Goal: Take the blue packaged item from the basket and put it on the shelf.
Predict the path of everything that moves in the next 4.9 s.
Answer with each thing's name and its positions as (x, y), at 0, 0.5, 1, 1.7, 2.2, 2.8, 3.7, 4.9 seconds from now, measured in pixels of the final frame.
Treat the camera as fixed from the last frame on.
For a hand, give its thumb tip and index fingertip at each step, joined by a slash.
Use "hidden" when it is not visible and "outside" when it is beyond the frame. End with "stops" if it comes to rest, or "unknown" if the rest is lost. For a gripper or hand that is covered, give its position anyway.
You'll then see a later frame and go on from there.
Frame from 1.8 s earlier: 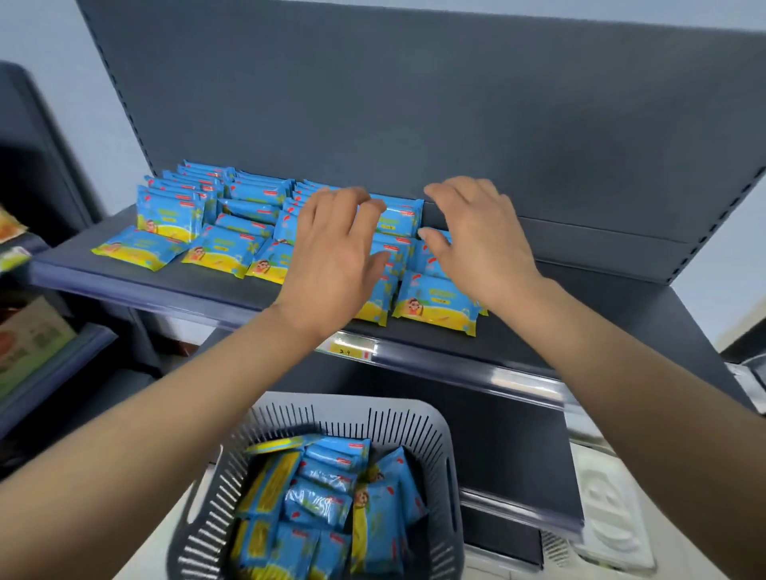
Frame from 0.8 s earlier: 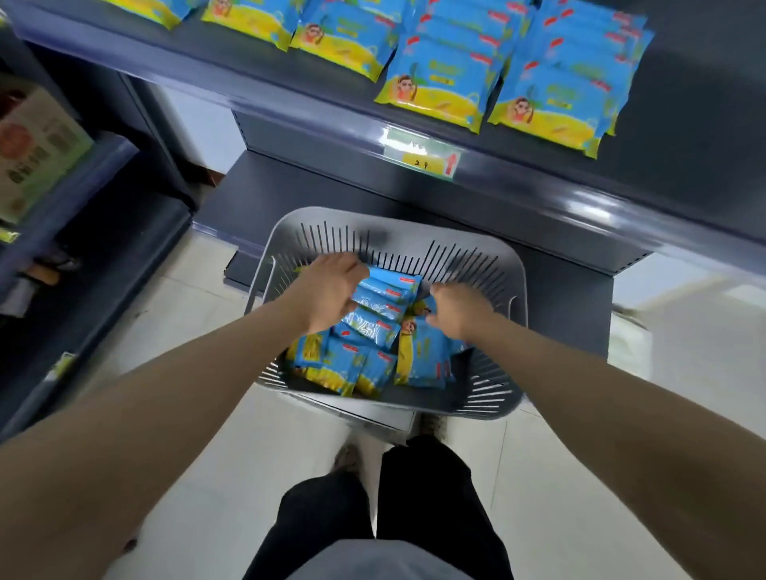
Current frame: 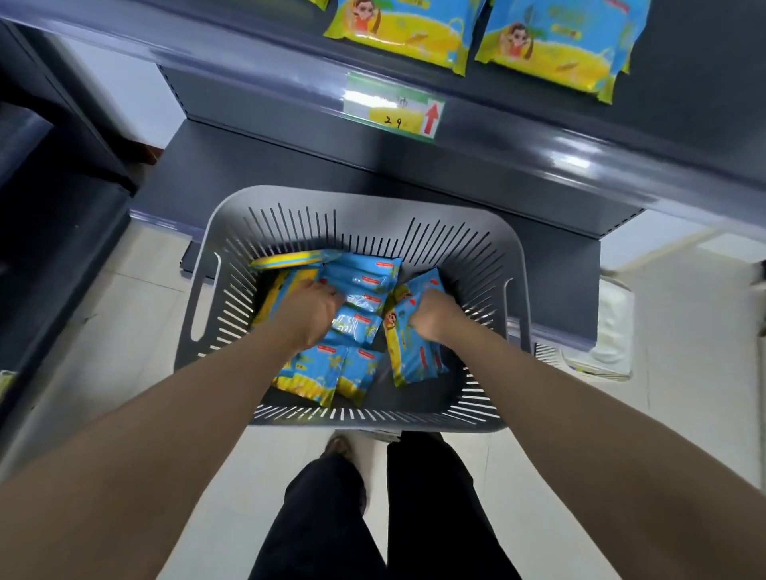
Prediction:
blue and yellow wipes pack: (413, 341) (414, 344) (534, 196) outside outside hidden hidden hidden
blue and yellow wipes pack: (353, 324) (354, 331) (447, 213) outside outside (718, 0) outside outside
blue and yellow wipes pack: (359, 299) (359, 299) (359, 299) (359, 299) (359, 299) (359, 299) (359, 299) (339, 310)
left hand: (327, 312)/(341, 292) (326, 315)/(343, 303) (419, 188)/(423, 170) outside outside outside outside (276, 293)/(270, 259)
right hand: (418, 316)/(419, 323) (414, 337)/(413, 332) (553, 152)/(533, 109) outside outside outside outside (366, 317)/(365, 316)

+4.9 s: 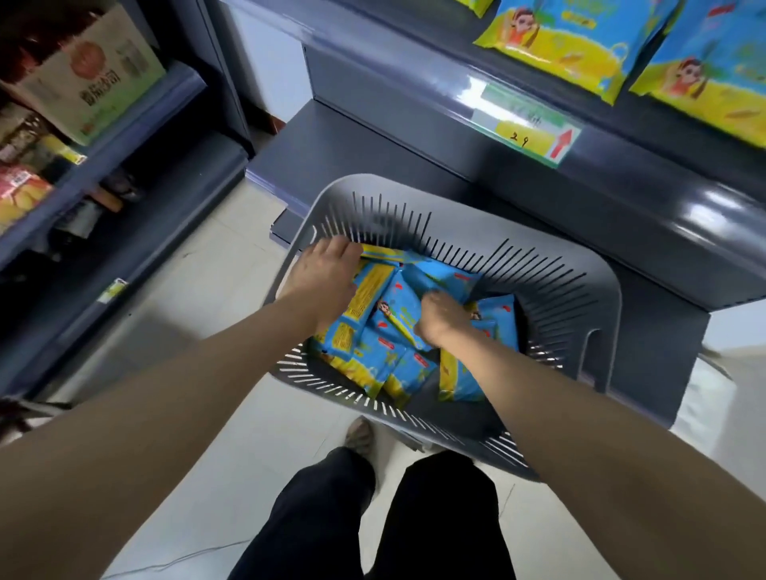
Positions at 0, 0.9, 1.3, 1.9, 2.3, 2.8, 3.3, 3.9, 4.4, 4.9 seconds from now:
blue and yellow wipes pack: (405, 309) (466, 272) (492, 237) outside outside outside outside outside outside hidden
blue and yellow wipes pack: (381, 254) (390, 288) (391, 296) outside outside outside outside outside stops
left hand: (354, 277)/(357, 244) (379, 293)/(385, 247) (387, 289)/(400, 257) outside outside outside outside unknown
right hand: (428, 324)/(428, 322) (503, 287)/(499, 262) (540, 257)/(539, 232) outside outside outside outside unknown

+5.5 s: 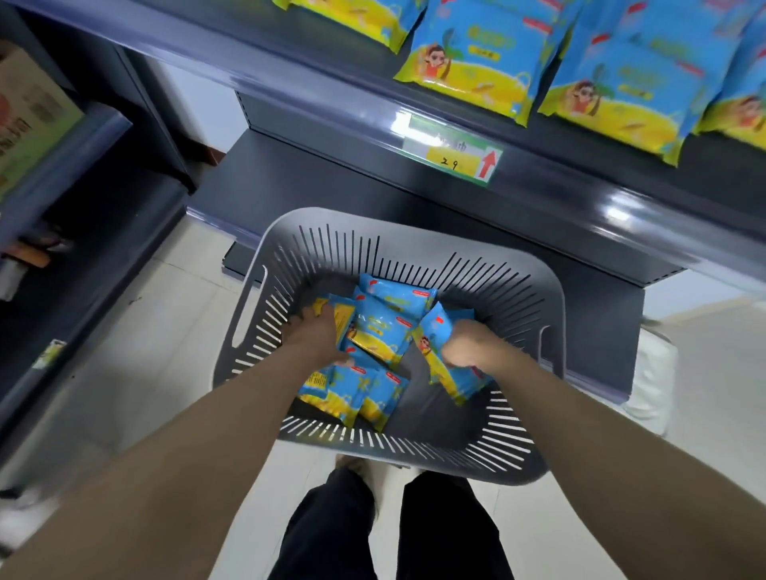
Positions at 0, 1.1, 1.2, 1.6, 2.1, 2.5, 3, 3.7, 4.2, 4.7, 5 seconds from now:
blue and yellow wipes pack: (449, 353) outside outside outside outside outside stops
blue and yellow wipes pack: (321, 316) outside outside outside (760, 131) (755, 132) (746, 147) stops
blue and yellow wipes pack: (341, 321) (341, 321) (341, 321) (341, 321) (341, 321) (341, 321) (341, 321) (341, 321) (341, 321) (327, 339) (313, 335)
left hand: (348, 359)/(322, 301) outside outside outside outside outside unknown
right hand: (451, 356)/(453, 354) outside outside outside outside outside unknown

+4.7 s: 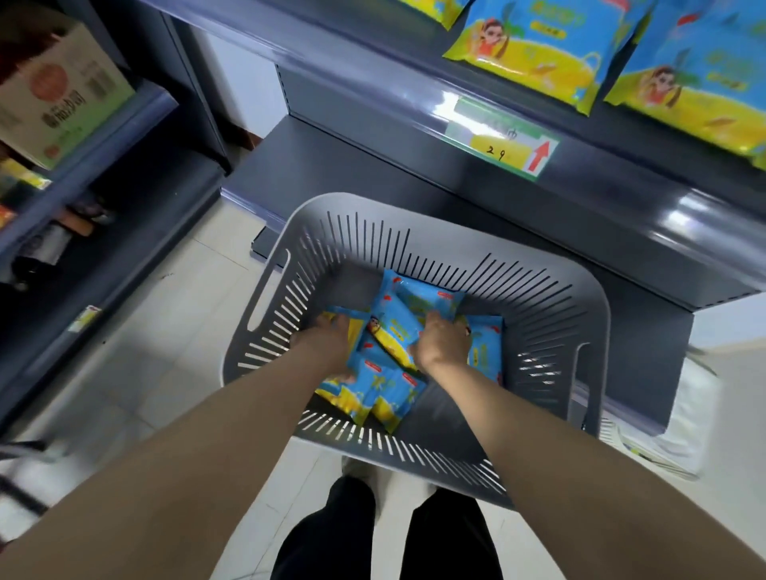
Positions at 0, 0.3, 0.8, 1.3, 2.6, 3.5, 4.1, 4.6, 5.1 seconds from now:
blue and yellow wipes pack: (399, 329) (408, 314) (524, 182) outside outside outside hidden hidden hidden
blue and yellow wipes pack: (345, 332) (331, 327) (402, 287) outside outside outside stops
blue and yellow wipes pack: (423, 295) (423, 295) (423, 295) (423, 295) (423, 295) (423, 295) (423, 295) (398, 311) (422, 298)
blue and yellow wipes pack: (356, 386) (356, 386) (356, 386) (356, 386) (356, 386) (356, 386) (356, 386) (352, 384) (378, 344)
left hand: (350, 380)/(334, 312) (320, 347)/(322, 312) (401, 273)/(387, 261) outside outside (481, 179)/(495, 84) (339, 358)/(357, 327) (328, 374)/(355, 344) (359, 344)/(372, 314)
right hand: (424, 341)/(430, 318) (445, 326)/(440, 301) (577, 196)/(595, 173) outside outside (549, 156)/(551, 114) (420, 328)/(429, 303) (405, 338)/(430, 299) (455, 309)/(446, 291)

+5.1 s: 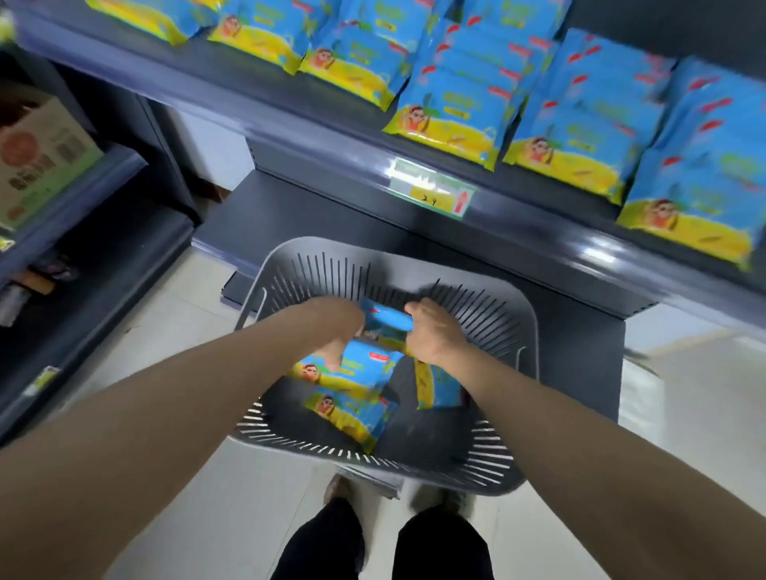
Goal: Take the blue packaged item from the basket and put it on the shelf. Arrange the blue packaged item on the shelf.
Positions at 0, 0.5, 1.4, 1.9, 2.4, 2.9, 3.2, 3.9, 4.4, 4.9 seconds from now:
blue and yellow wipes pack: (387, 323) (603, 146) (569, 131) (577, 144) stops
blue and yellow wipes pack: (349, 365) (512, 209) (451, 99) (371, 71) (362, 66) hidden hidden hidden hidden (348, 72)
blue and yellow wipes pack: (438, 381) (438, 381) (438, 381) (438, 381) (438, 381) (438, 381) (438, 381) (437, 373) (432, 370) (448, 296)
blue and yellow wipes pack: (352, 415) (352, 415) (352, 415) (352, 415) (352, 415) (352, 415) (352, 415) (352, 415) (355, 413) (378, 347)
left hand: (333, 367)/(343, 339) (483, 212)/(492, 175) (422, 103)/(426, 71) (362, 65)/(371, 35) (341, 47)/(354, 11) outside outside (347, 377)/(368, 342) (340, 395)/(357, 375) (357, 328)/(372, 314)
right hand: (415, 330)/(407, 315) (662, 152)/(654, 97) (621, 118)/(624, 76) (553, 73)/(561, 38) (500, 47)/(514, 19) (532, 23)/outside (603, 25)/outside (428, 379)/(445, 368) (428, 385)/(461, 338) (483, 312)/(475, 291)

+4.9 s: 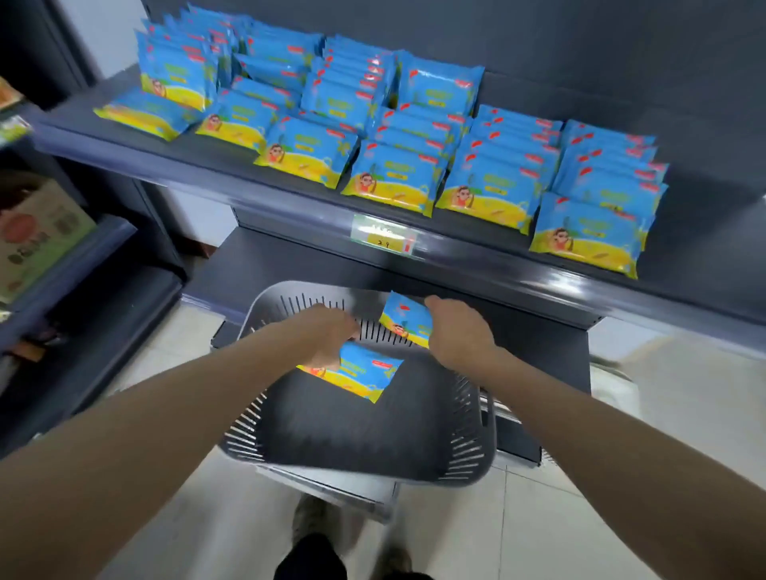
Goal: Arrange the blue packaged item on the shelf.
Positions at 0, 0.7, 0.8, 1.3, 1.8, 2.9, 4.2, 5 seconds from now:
blue and yellow wipes pack: (409, 319) (372, 160) (373, 163) (381, 154) (370, 140) (316, 127) hidden hidden
blue and yellow wipes pack: (353, 368) (251, 171) (231, 148) (242, 144) (212, 147) (226, 125) (226, 137) (226, 137)
blue and yellow wipes pack: (148, 114) (148, 114) (148, 114) (148, 114) (148, 114) (148, 114) (158, 114) (165, 75)
left hand: (334, 354)/(346, 341) (224, 168)/(227, 145) (208, 148)/(207, 122) (221, 140)/(220, 120) (194, 149)/(187, 126) (210, 117)/(226, 80) (129, 118)/(156, 88) (159, 84)/(148, 11)
right hand: (438, 330)/(430, 313) (400, 146)/(380, 115) (396, 149)/(378, 125) (395, 169)/(409, 131) (381, 152)/(387, 109) (253, 72)/(267, 46) (195, 79)/(204, 31) (199, 43)/(211, 49)

